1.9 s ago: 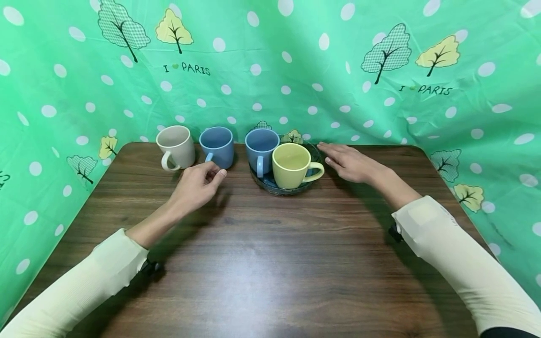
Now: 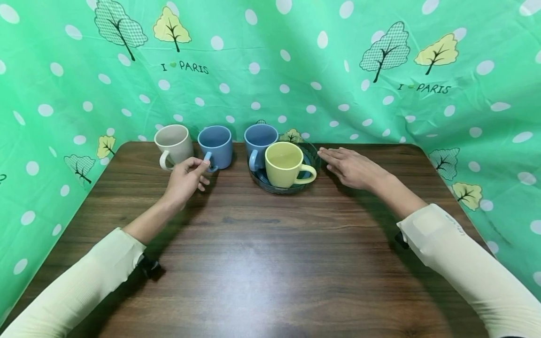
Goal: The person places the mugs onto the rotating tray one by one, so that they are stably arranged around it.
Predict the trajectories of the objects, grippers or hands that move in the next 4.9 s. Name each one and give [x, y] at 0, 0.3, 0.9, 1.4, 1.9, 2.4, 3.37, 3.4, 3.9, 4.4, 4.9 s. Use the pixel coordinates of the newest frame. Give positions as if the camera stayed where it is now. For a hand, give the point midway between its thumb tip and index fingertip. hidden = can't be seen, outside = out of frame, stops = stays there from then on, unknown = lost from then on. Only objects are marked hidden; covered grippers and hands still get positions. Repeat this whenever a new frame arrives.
yellow mug: [284, 164] [282, 165] [280, 163] [276, 164] [274, 163] [272, 162] [269, 160] stops
blue mug: [260, 146] [261, 145] [261, 142] [262, 139] [264, 137] [265, 136] [269, 133] [269, 133] [271, 131] stops
right hand: [333, 161] [334, 162] [335, 164] [336, 168] [336, 171] [334, 176] [332, 181] stops

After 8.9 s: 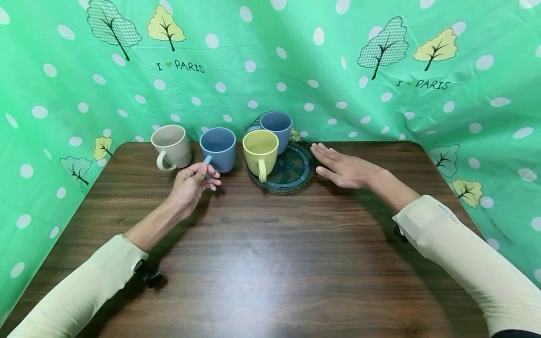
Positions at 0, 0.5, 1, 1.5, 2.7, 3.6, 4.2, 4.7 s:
yellow mug: [260, 153] hidden hidden hidden [261, 142] [263, 140] [265, 139] [267, 137]
blue mug: [277, 131] hidden hidden hidden [291, 133] [295, 135] [297, 136] [300, 138]

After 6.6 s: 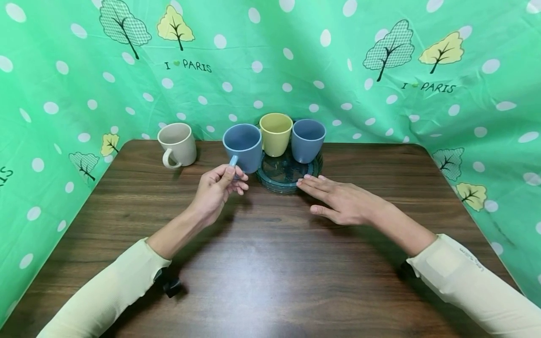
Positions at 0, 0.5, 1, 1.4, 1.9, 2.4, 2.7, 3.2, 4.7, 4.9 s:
blue mug: [243, 148] [251, 147] [261, 146] [263, 149] stops
left hand: [245, 171] [254, 168] [264, 166] [270, 169] [274, 171] [280, 171] [282, 171] [283, 171] [274, 174] [271, 172]

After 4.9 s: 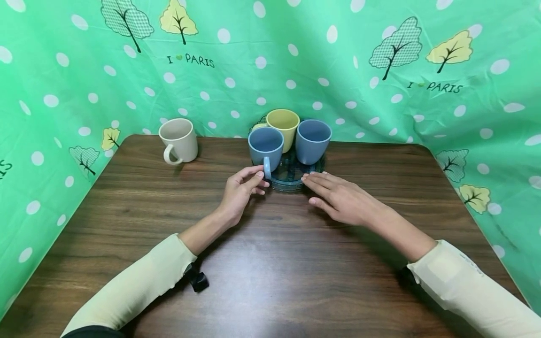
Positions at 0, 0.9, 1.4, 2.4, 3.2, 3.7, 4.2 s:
left hand: [273, 170] [239, 160] [220, 160] [188, 158] [171, 155] [170, 153] [173, 150]
right hand: [315, 192] [329, 183] [331, 182] [329, 185] stops

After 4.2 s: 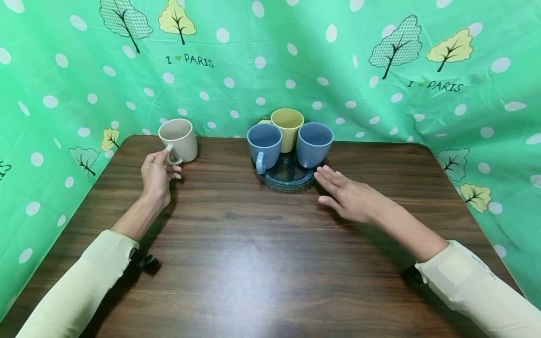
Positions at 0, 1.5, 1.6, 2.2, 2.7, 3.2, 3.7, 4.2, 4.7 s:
left hand: [173, 150] [180, 149] [181, 149] [183, 149] [184, 150] [184, 151] [185, 152] stops

